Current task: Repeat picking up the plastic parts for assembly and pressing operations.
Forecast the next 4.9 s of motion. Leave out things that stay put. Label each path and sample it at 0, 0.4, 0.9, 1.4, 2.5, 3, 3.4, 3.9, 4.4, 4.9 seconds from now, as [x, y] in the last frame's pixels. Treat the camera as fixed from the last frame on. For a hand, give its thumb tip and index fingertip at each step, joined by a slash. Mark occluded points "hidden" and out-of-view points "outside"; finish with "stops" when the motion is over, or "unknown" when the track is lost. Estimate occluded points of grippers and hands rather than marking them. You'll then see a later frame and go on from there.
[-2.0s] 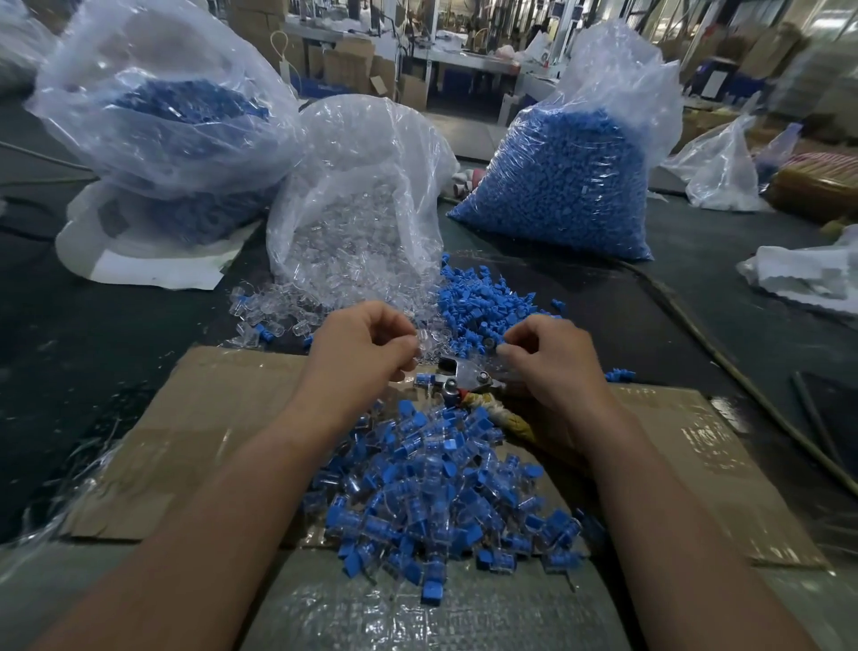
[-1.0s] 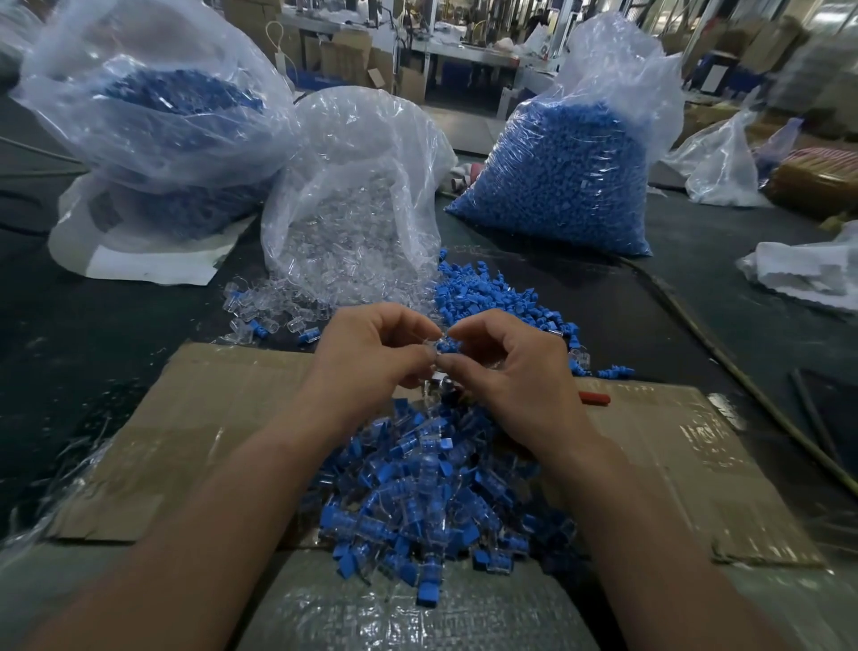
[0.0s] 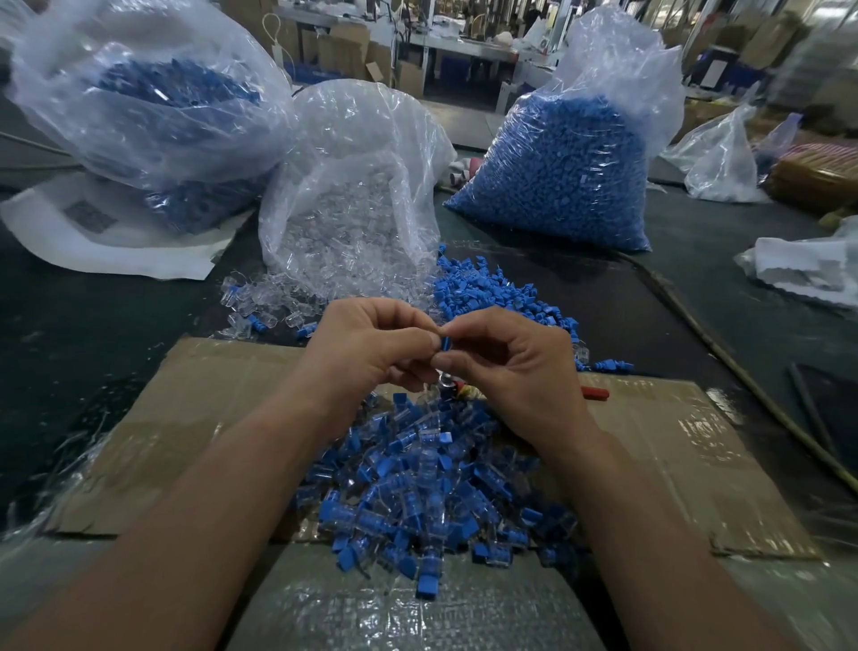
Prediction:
pliers with taped yellow and red handles: [493, 400] [493, 400] [493, 400] [493, 400] [500, 377] [512, 326] [489, 336] [483, 343] stops
small blue and clear plastic part: [444, 344] [445, 344] [447, 348] [449, 354] [422, 321] [418, 306] stops
left hand: [436, 347]/[439, 343] [434, 348]/[442, 345] [426, 350]/[442, 348] [448, 363]/[446, 354] [414, 328]/[418, 324] [410, 314]/[413, 307] stops
right hand: [426, 359]/[433, 329] [437, 358]/[439, 321] [437, 364]/[440, 330] [437, 368]/[437, 337] [517, 392]/[501, 375] [495, 334]/[504, 332] [470, 346]/[475, 332] [467, 358]/[472, 350] stops

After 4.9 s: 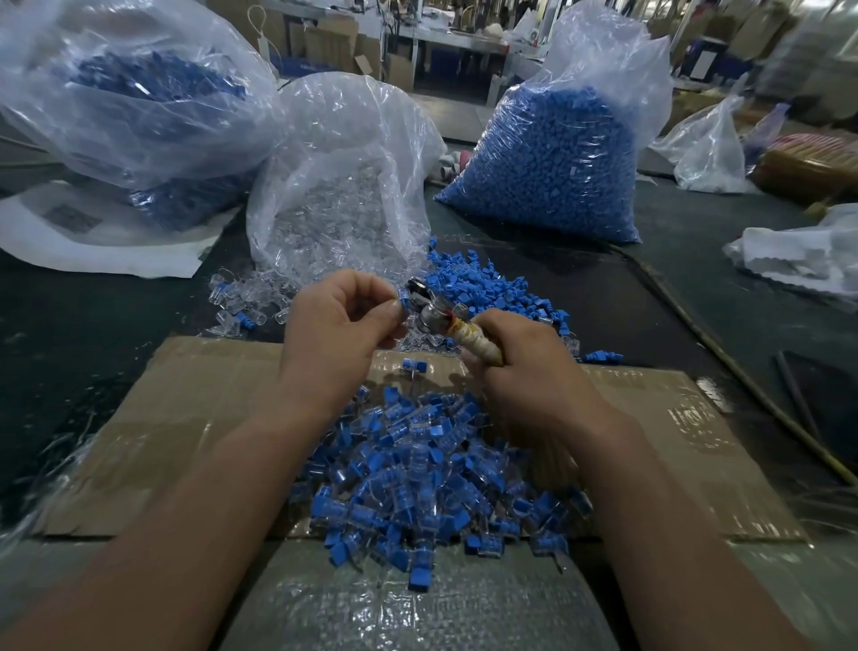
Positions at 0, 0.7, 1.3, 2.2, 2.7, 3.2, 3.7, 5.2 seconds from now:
pliers with taped yellow and red handles: [472, 338] [499, 376] [497, 389] stops
small blue and clear plastic part: [405, 303] [438, 382] hidden hidden hidden hidden hidden hidden
left hand: [394, 307]/[399, 302] [432, 385]/[434, 372] [336, 295]/[345, 274] [377, 318]/[382, 304] [370, 330]/[372, 335] [377, 319]/[387, 309] [389, 329]/[390, 311] [417, 333]/[423, 318]
right hand: [459, 354]/[461, 346] [488, 405]/[487, 355] [479, 366]/[490, 362] [495, 353]/[492, 354] [495, 352]/[492, 353] [497, 347]/[493, 348] [490, 324]/[481, 309] [413, 341]/[428, 352]

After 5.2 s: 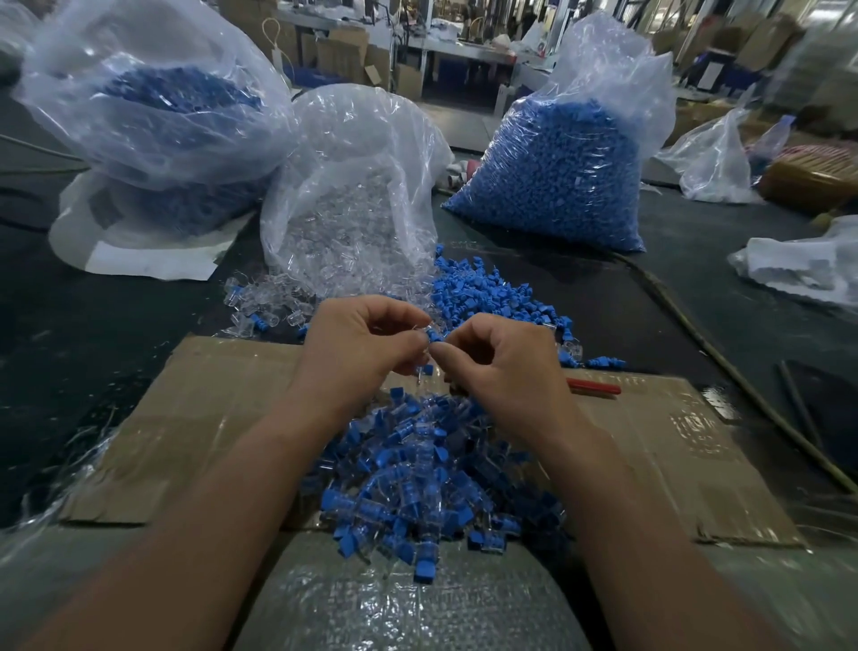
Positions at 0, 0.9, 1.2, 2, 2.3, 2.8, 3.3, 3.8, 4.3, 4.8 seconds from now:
pliers with taped yellow and red handles: [501, 391] [501, 391] [501, 391] [501, 391] [501, 391] [501, 391] [507, 381] [511, 326] [484, 347] [479, 349]
small blue and clear plastic part: [433, 334] [440, 338] [443, 340] [441, 345] [442, 348] [431, 332] [421, 325] [415, 317] stops
left hand: [427, 337]/[433, 323] [436, 350]/[435, 338] [438, 350]/[438, 340] [433, 348]/[435, 344] [436, 355]/[436, 349] [429, 338]/[426, 335] [416, 333]/[417, 328] [407, 322]/[410, 317] stops
right hand: [423, 345]/[437, 356] [430, 351]/[431, 311] [435, 350]/[432, 317] [435, 352]/[429, 319] [437, 351]/[432, 327] [503, 363]/[511, 329] [521, 414]/[513, 376] [502, 345]/[516, 330] [469, 365]/[478, 344] [467, 365]/[469, 356]

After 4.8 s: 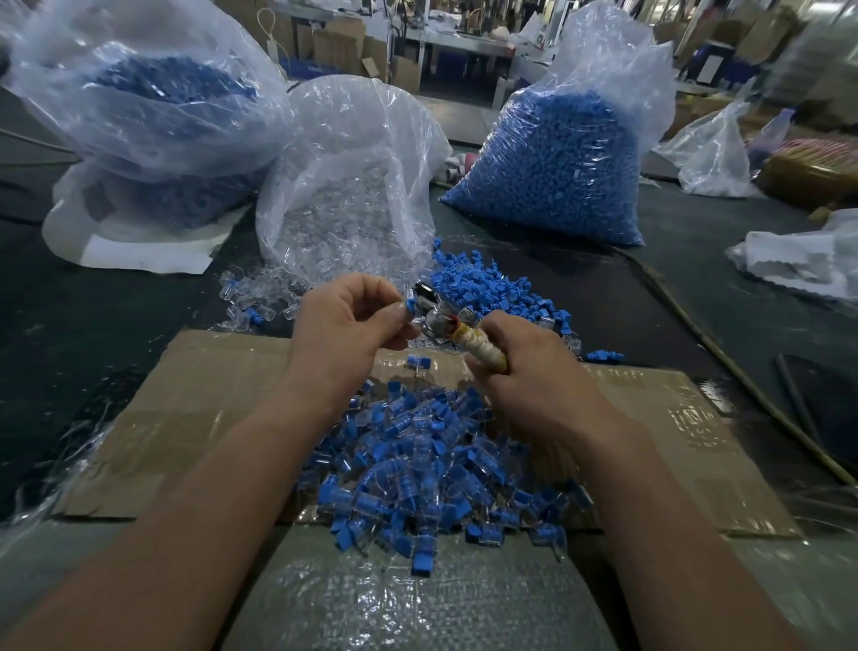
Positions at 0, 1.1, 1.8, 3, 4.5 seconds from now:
pliers with taped yellow and red handles: [477, 342] [498, 373] [497, 389] stops
small blue and clear plastic part: [409, 305] [450, 376] hidden hidden hidden
left hand: [402, 312]/[408, 307] [441, 381]/[442, 368] [372, 312]/[382, 288] [402, 304]/[400, 300] [406, 332]/[407, 320]
right hand: [465, 359]/[467, 349] [481, 401]/[496, 357] [485, 410]/[494, 360] [483, 346]/[485, 348] [506, 338]/[491, 332]

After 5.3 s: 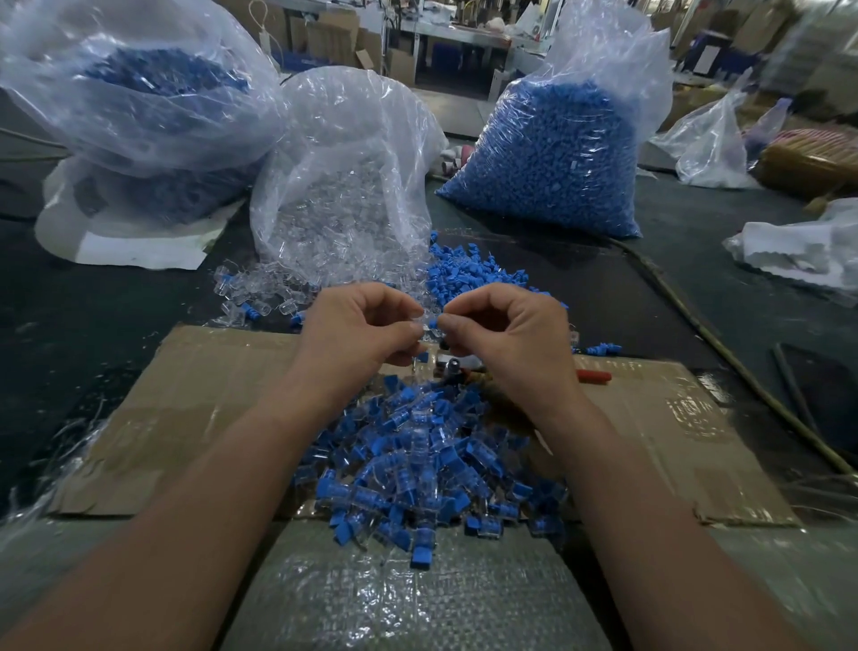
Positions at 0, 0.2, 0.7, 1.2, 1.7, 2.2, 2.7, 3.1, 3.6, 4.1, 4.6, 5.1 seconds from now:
pliers with taped yellow and red handles: [493, 383] [493, 383] [493, 383] [493, 383] [493, 383] [493, 383] [493, 383] [498, 369] [512, 307] [478, 331] stops
small blue and clear plastic part: [430, 322] [432, 327] [435, 332] [439, 331] [439, 338] [434, 332] [429, 329] [425, 324] [415, 306] [411, 297] stops
left hand: [422, 329]/[424, 315] [432, 333]/[434, 321] [423, 339]/[431, 330] [430, 342]/[433, 331] [436, 348]/[432, 338] [429, 339]/[428, 335] [424, 333]/[423, 329] [422, 329]/[420, 327] [408, 314]/[409, 310] [403, 303]/[407, 296] stops
right hand: [432, 319]/[441, 314] [424, 324]/[435, 319] [420, 351]/[418, 304] [428, 348]/[426, 313] [434, 350]/[431, 310] [444, 341]/[445, 307] [512, 426]/[506, 359] [515, 393]/[503, 368] [513, 336]/[516, 317] [480, 365]/[480, 332] [484, 364]/[486, 351] [478, 367]/[472, 342]

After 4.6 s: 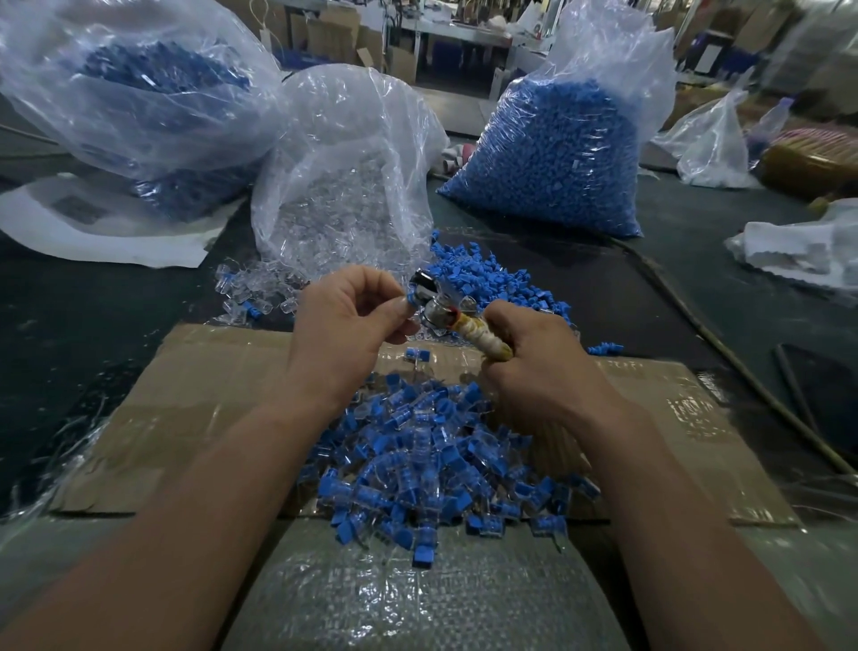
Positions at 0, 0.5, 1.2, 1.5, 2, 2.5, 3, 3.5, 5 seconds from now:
pliers with taped yellow and red handles: [477, 333] [475, 333] [496, 365] [493, 370] [497, 379] stops
small blue and clear plastic part: [412, 298] [408, 297] [447, 391] hidden hidden hidden hidden hidden hidden
small clear plastic housing: hidden hidden hidden hidden hidden hidden hidden [369, 306] [429, 320]
left hand: [404, 303]/[407, 299] [403, 305]/[406, 300] [444, 391]/[443, 394] [371, 295]/[375, 294] [414, 333]/[410, 282] [392, 333]/[394, 305] [385, 331]/[394, 318] [384, 309]/[382, 266] [438, 345]/[444, 303]
right hand: [484, 363]/[487, 350] [478, 366]/[473, 340] [485, 398]/[491, 341] [485, 406]/[489, 347] [494, 342]/[502, 336] [520, 322]/[521, 326] [519, 313]/[514, 315] [487, 334]/[479, 324] [452, 316]/[451, 310]

